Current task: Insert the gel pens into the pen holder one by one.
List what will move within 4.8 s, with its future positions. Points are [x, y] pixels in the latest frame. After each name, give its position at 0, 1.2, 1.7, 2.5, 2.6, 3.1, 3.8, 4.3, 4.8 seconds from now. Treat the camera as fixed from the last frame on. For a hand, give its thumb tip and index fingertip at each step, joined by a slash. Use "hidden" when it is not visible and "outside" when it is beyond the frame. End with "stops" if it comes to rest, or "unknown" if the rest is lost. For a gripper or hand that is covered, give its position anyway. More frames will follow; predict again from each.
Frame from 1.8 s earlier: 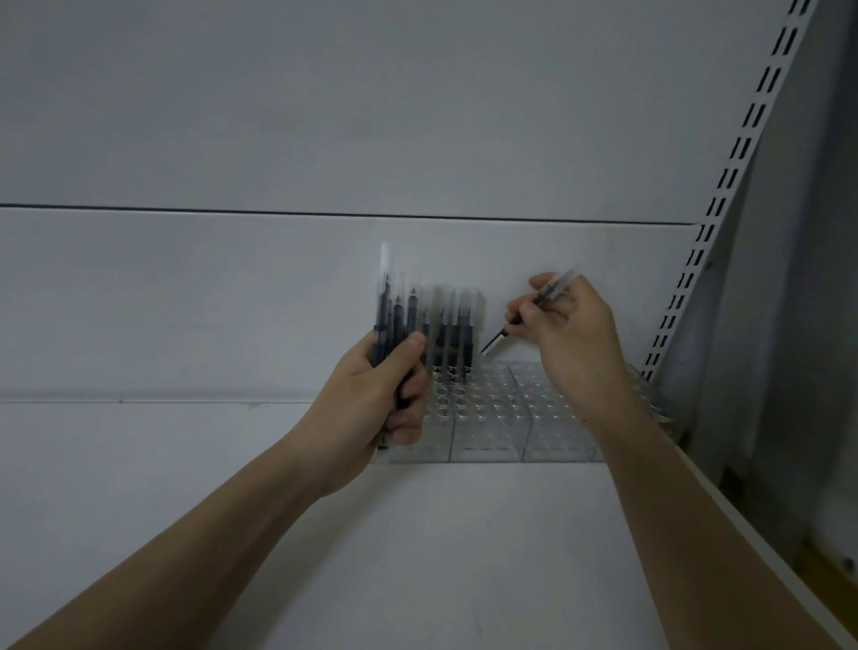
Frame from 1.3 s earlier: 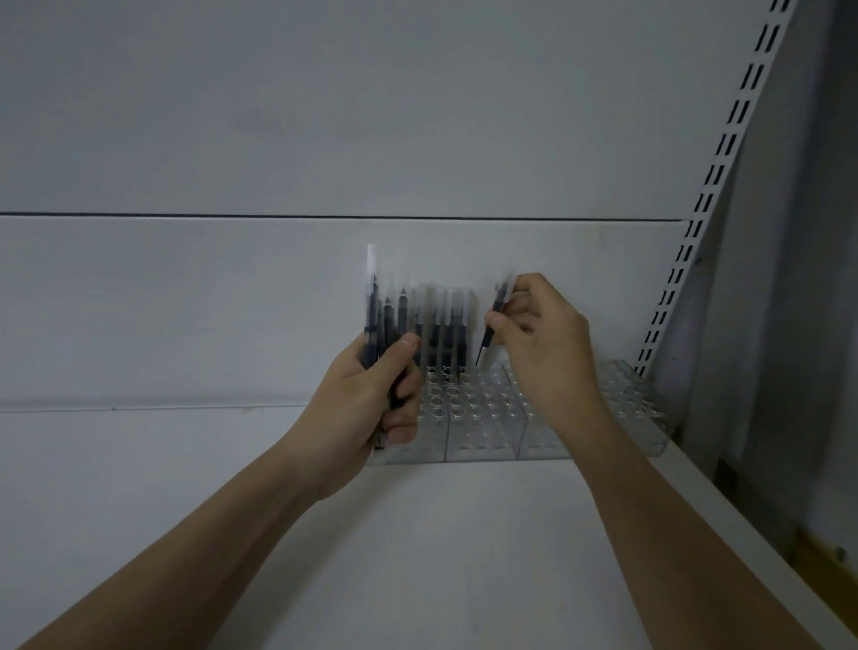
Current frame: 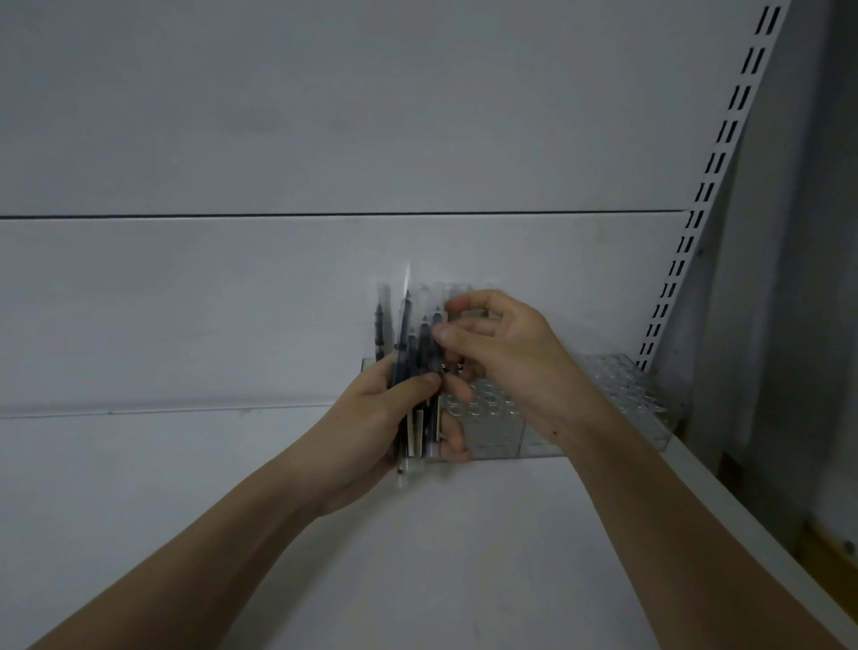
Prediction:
bunch of black gel pens: [409, 375] [387, 353] [400, 366] [401, 373] [403, 373] [409, 379] [412, 366] [405, 355] [401, 353]
black gel pen with clear cap: [434, 369] [517, 301] [498, 337] stops
black gel pen with clear cap: hidden hidden [424, 366] [431, 373] [432, 371] [484, 311] [526, 307] [525, 308] [516, 331]
left hand: [442, 374]/[466, 377] [415, 340]/[443, 325] [428, 349]/[455, 349] [439, 355]/[471, 358] [440, 356]/[473, 357] [446, 367]/[474, 363] [443, 360]/[472, 350] [435, 354]/[454, 371] [427, 345]/[455, 342]
right hand: [434, 329]/[443, 309] [518, 290]/[530, 267] [494, 337]/[502, 325] [433, 337]/[431, 338] [436, 336]/[435, 337] [505, 279]/[503, 279] [526, 283]/[536, 278] [528, 284]/[536, 279] [517, 315]/[521, 314]

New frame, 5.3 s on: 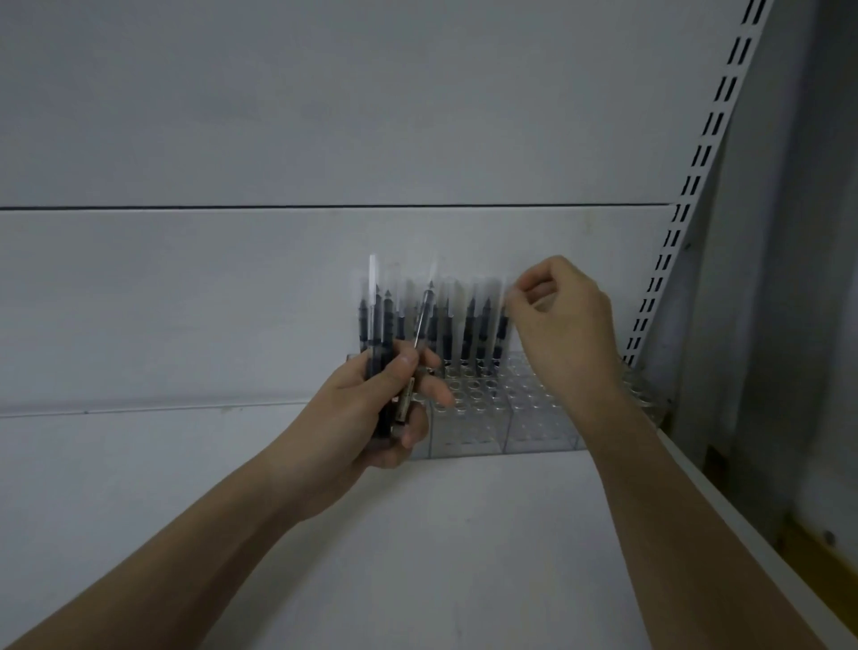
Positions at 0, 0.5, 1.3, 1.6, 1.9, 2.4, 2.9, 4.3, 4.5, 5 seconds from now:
bunch of black gel pens: [390, 354] [382, 356] [401, 364] [406, 363] [400, 362] [398, 366] [396, 364] hidden hidden hidden
black gel pen with clear cap: [417, 348] [429, 341] [541, 290] [527, 304] [518, 329] stops
black gel pen with clear cap: hidden hidden hidden hidden hidden [423, 346] [427, 347] [551, 294] [543, 310] [532, 331]
black gel pen with clear cap: hidden hidden hidden hidden hidden hidden hidden [398, 351] [401, 353] [410, 367]
left hand: [415, 353]/[435, 372] [424, 358]/[446, 355] [430, 367]/[461, 345] [429, 364]/[455, 330] [426, 361]/[451, 356] [425, 354]/[465, 339] [430, 364]/[460, 349] [403, 347]/[435, 357] [405, 349]/[434, 353] [411, 350]/[425, 350]
right hand: [511, 288]/[514, 291] [438, 302]/[454, 302] [545, 268]/[559, 260] [528, 284]/[537, 281] [519, 312]/[526, 307] [542, 268]/[545, 264] [448, 290]/[451, 276] [557, 268]/[576, 220] [544, 285]/[557, 245] [534, 257]/[551, 243]

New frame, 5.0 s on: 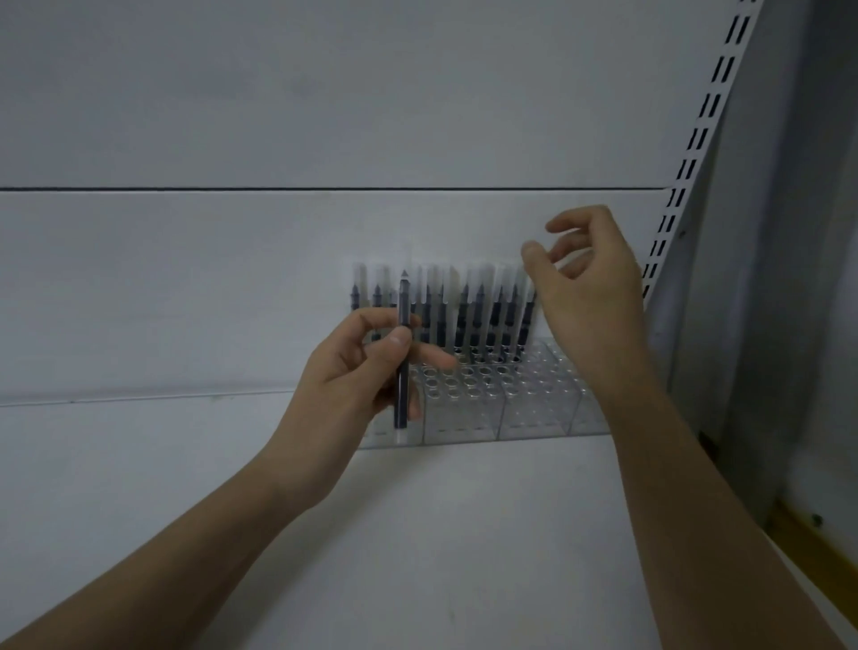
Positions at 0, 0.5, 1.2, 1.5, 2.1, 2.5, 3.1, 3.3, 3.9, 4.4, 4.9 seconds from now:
black gel pen with clear cap: [402, 351] [405, 350] [548, 286] [553, 287] [541, 315] stops
left hand: [403, 334]/[417, 335] [413, 338]/[419, 330] [424, 416]/[427, 378] [421, 416]/[424, 378] [432, 394]/[427, 371] [323, 430]/[309, 389] outside outside outside outside outside
right hand: [528, 240]/[546, 227] [414, 293]/[426, 251] [571, 235]/[589, 198] [571, 244]/[585, 204] [545, 271]/[561, 242] [381, 297]/[377, 274] outside outside outside outside outside

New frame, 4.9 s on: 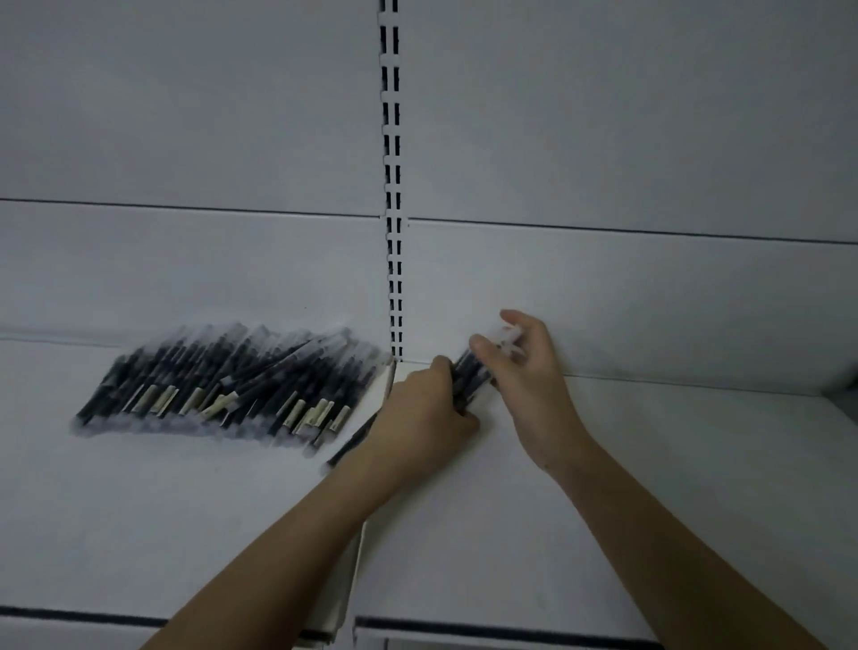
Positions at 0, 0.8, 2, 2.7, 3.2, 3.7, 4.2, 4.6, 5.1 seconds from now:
bunch of black gel pens: [459, 382] [503, 410] outside outside outside outside outside outside outside
left hand: [467, 409]/[452, 388] [523, 431]/[548, 406] outside outside outside outside outside outside outside
right hand: [471, 337]/[494, 312] [473, 389]/[526, 322] outside outside outside outside outside outside outside

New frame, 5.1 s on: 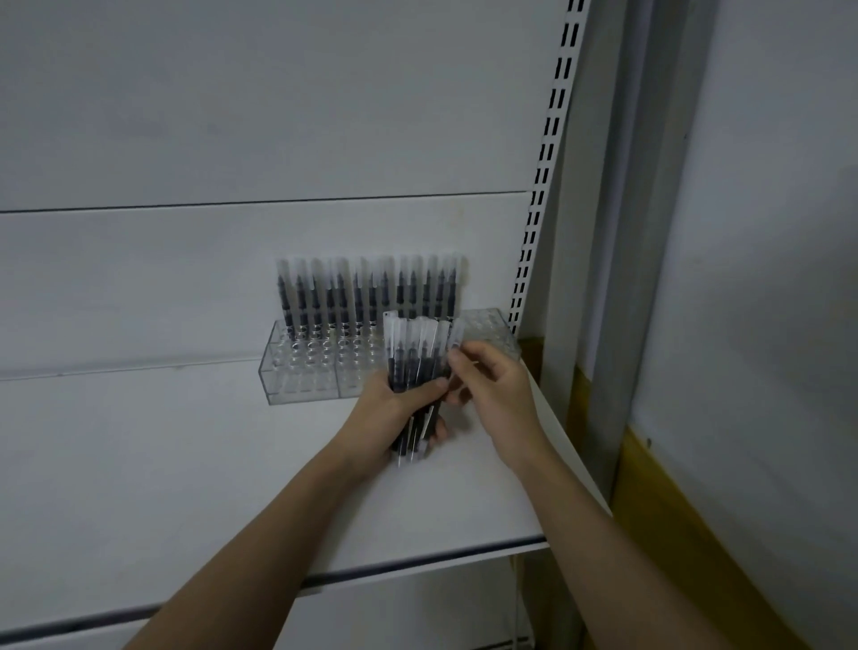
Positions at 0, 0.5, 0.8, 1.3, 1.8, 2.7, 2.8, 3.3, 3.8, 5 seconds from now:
black gel pen with clear cap: [441, 382] [470, 347] [481, 273] [466, 289] stops
black gel pen with clear cap: hidden hidden hidden hidden hidden [431, 384] [432, 383] [486, 278] [484, 271] [475, 292]
left hand: [447, 381]/[450, 392] [443, 379]/[443, 378] [431, 373]/[430, 365] [429, 372]/[428, 363] [433, 377]/[432, 366] [439, 380]/[446, 379] [439, 379]/[446, 378] [435, 380]/[430, 375] [434, 378]/[430, 374] [451, 387]/[455, 395]
right hand: [453, 354]/[446, 348] [474, 332]/[478, 305] [487, 257]/[491, 245] [468, 280]/[465, 276] [466, 292]/[464, 290] [433, 362]/[430, 365] [435, 361]/[431, 364] [494, 263]/[490, 261] [487, 255]/[486, 251] [448, 363]/[439, 361]

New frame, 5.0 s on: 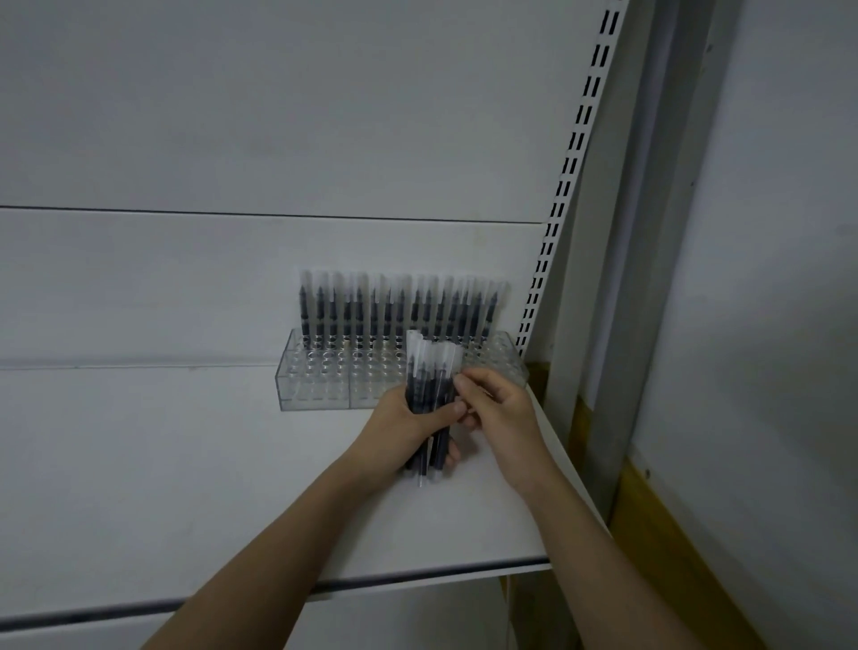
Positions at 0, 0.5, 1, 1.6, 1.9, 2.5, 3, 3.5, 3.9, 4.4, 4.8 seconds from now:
bunch of black gel pens: [426, 406] [422, 404] [419, 401] [418, 400] [416, 398] [407, 403] [258, 371] [203, 347] [211, 350] [223, 354] [215, 349]
black gel pen with clear cap: [448, 406] [467, 389] [523, 296] [503, 314] stops
black gel pen with clear cap: hidden hidden hidden hidden hidden [427, 399] [315, 338] [284, 268] [295, 288] [295, 316] hidden
left hand: [462, 404]/[465, 412] [457, 404]/[451, 401] [451, 395]/[449, 392] [449, 394]/[448, 391] [447, 394]/[446, 391] [444, 396]/[447, 408] [299, 366]/[304, 356] [228, 330]/[230, 330] [235, 333]/[236, 333] [242, 333]/[256, 318] [244, 334]/[261, 335]
right hand: [459, 382]/[451, 379] [478, 370]/[468, 360] [531, 285]/[529, 274] [505, 303]/[502, 302] [503, 309]/[502, 314] [432, 359]/[433, 356] [333, 298]/[326, 308] [285, 238]/[304, 213] [294, 260]/[308, 234] [282, 305]/[301, 274] [259, 303]/[263, 298]

